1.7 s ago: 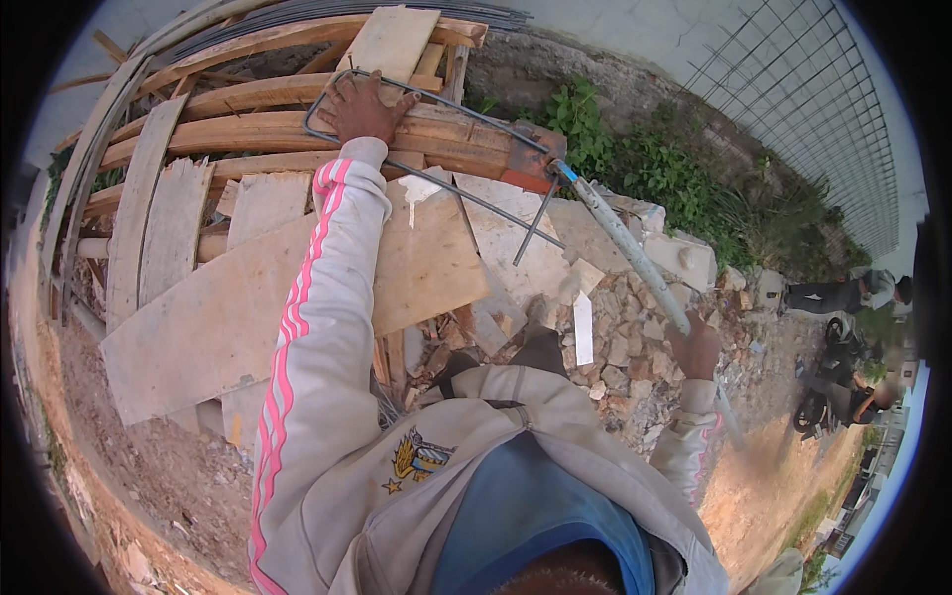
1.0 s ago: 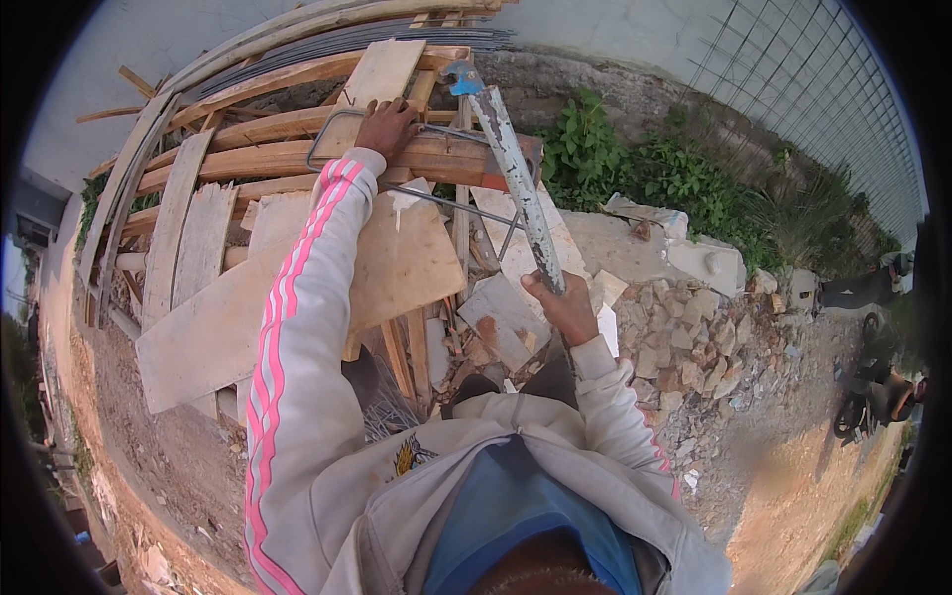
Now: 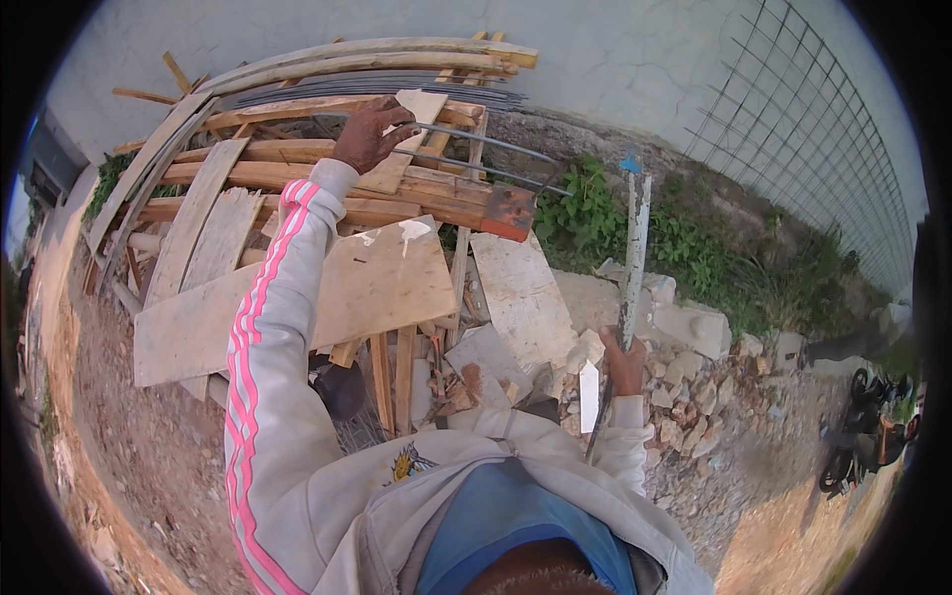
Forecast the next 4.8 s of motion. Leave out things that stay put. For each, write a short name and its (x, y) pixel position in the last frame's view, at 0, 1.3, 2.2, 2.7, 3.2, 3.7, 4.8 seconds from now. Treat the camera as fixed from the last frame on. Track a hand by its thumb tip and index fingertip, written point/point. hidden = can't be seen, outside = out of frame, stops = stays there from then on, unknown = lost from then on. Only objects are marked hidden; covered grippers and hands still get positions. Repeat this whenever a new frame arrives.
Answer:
bent rectangular rebar loop: (454, 146) (433, 202) (444, 205) (436, 225) (427, 234) (423, 240) (431, 207)
metal pipe bending tool with blue tip: (632, 290) (624, 324) (647, 281) (638, 221) (610, 193) (610, 198) (638, 279)
left hand: (411, 129)/(407, 116) (329, 179)/(326, 183) (341, 171)/(335, 170) (327, 180)/(319, 185) (322, 182)/(319, 187) (322, 179)/(319, 189) (330, 167)/(322, 168)
right hand: (603, 329)/(605, 333) (594, 376)/(599, 384) (657, 322)/(668, 323) (665, 225)/(670, 212) (635, 181)/(637, 168) (632, 183)/(636, 170) (690, 310)/(697, 309)

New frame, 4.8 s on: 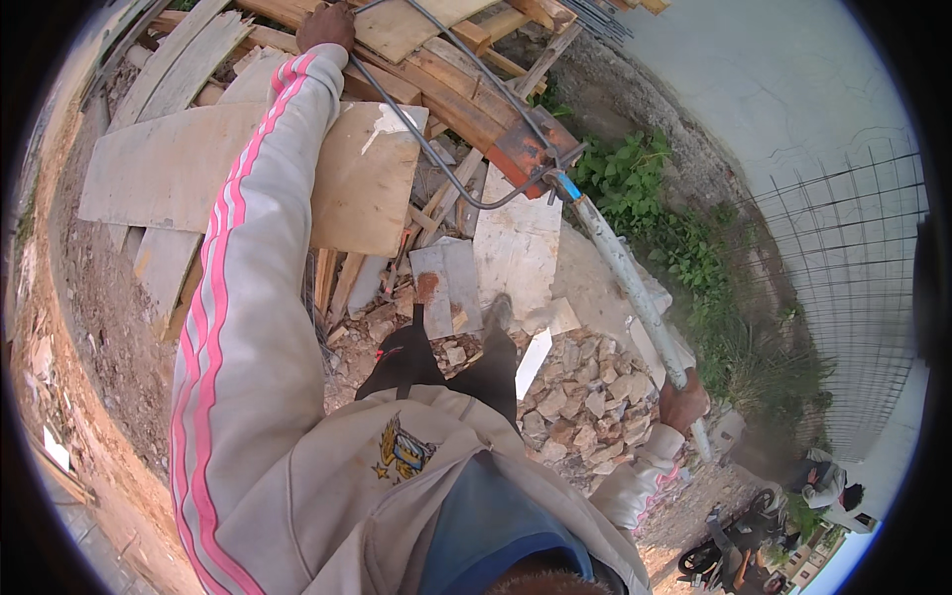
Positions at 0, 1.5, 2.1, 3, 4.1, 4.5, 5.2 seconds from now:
bent rectangular rebar loop: (454, 97) (451, 92) (462, 91) (471, 89) (466, 97) stops
metal pipe bending tool with blue tip: (643, 302) (596, 354) (558, 381) (480, 409) (507, 397) (482, 366) (427, 334)
left hand: (348, 10)/(341, 10) (354, 14)/(346, 11) (361, 14)/(356, 10) (370, 12)/(366, 7) (365, 20)/(363, 15) (368, 20)/(367, 14) (359, 18)/(355, 13)
right hand: (674, 372)/(681, 376) (599, 500)/(608, 503) (514, 532)/(522, 540) (392, 518)/(404, 531) (400, 524)/(410, 535) (462, 406)/(453, 394) (382, 356)/(394, 348)

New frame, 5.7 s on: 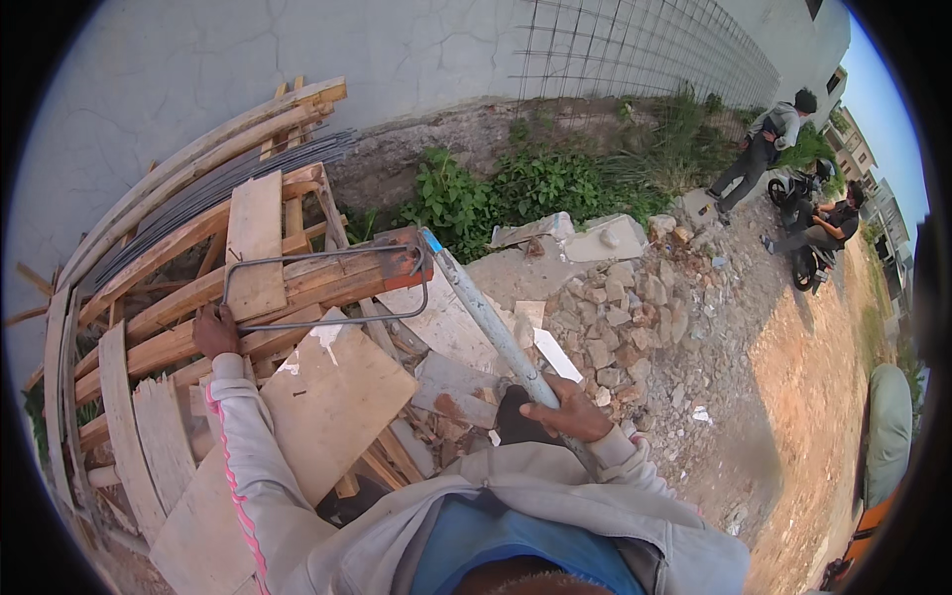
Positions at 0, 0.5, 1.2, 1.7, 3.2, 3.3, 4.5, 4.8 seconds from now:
bent rectangular rebar loop: (327, 287) (303, 317) (351, 161) (409, 272) (382, 359) (384, 367) (390, 364) (392, 369)
metal pipe bending tool with blue tip: (513, 353) (516, 260) (453, 179) (475, 183) (459, 222) (459, 222) (498, 206) (498, 187)
left hand: (222, 307)/(217, 313) (196, 321)/(189, 336) (189, 123)/(187, 130) (292, 376)/(250, 315) (349, 338)/(329, 338) (352, 304)/(335, 301) (349, 303)/(338, 292) (350, 301)/(340, 291)
right hand: (525, 410)/(527, 396) (529, 300)/(533, 299) (459, 207)/(471, 209) (479, 210)/(488, 211) (480, 247)/(489, 245) (482, 246)/(490, 244) (528, 204)/(528, 193) (513, 182)/(511, 168)

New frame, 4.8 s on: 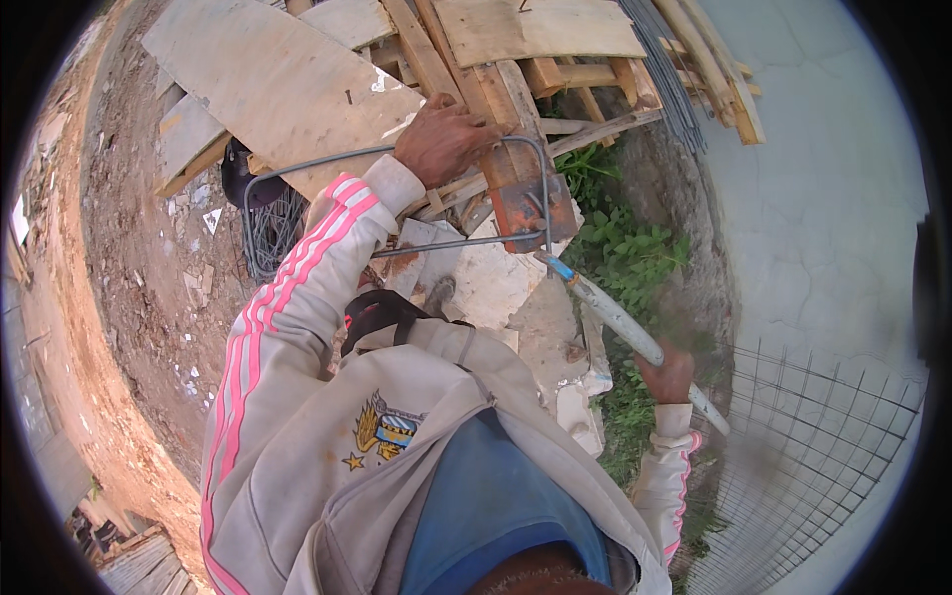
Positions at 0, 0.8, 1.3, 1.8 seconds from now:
metal pipe bending tool with blue tip: (635, 335) (646, 310) stops
right hand: (639, 354)/(656, 352) (658, 325)/(672, 319) (654, 328)/(670, 324) (687, 346)/(693, 343)

